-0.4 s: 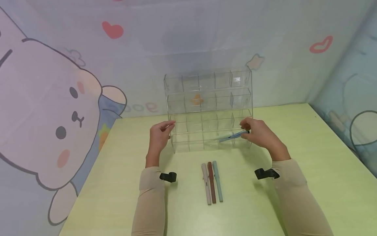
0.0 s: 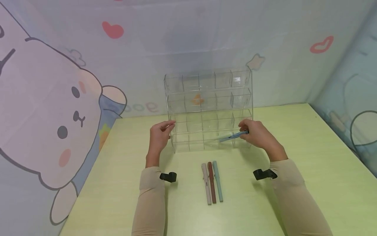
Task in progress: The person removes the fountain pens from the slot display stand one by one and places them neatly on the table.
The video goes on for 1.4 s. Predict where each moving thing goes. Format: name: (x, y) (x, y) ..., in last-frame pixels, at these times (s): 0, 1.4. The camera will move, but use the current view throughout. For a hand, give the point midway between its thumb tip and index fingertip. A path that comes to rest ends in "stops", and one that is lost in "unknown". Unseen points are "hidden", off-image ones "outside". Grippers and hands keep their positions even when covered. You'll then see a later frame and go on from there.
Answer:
blue fountain pen: (234, 136) (240, 122)
right hand: (235, 131) (239, 113)

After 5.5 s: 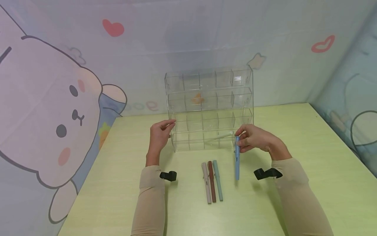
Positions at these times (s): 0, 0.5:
blue fountain pen: (237, 158) (232, 164)
right hand: (232, 139) (227, 145)

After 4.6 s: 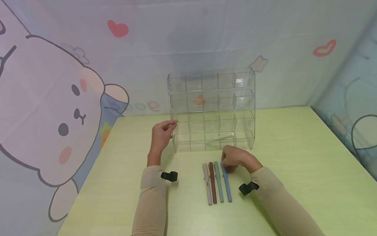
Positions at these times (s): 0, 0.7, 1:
right hand: (220, 164) (222, 154) (220, 151)

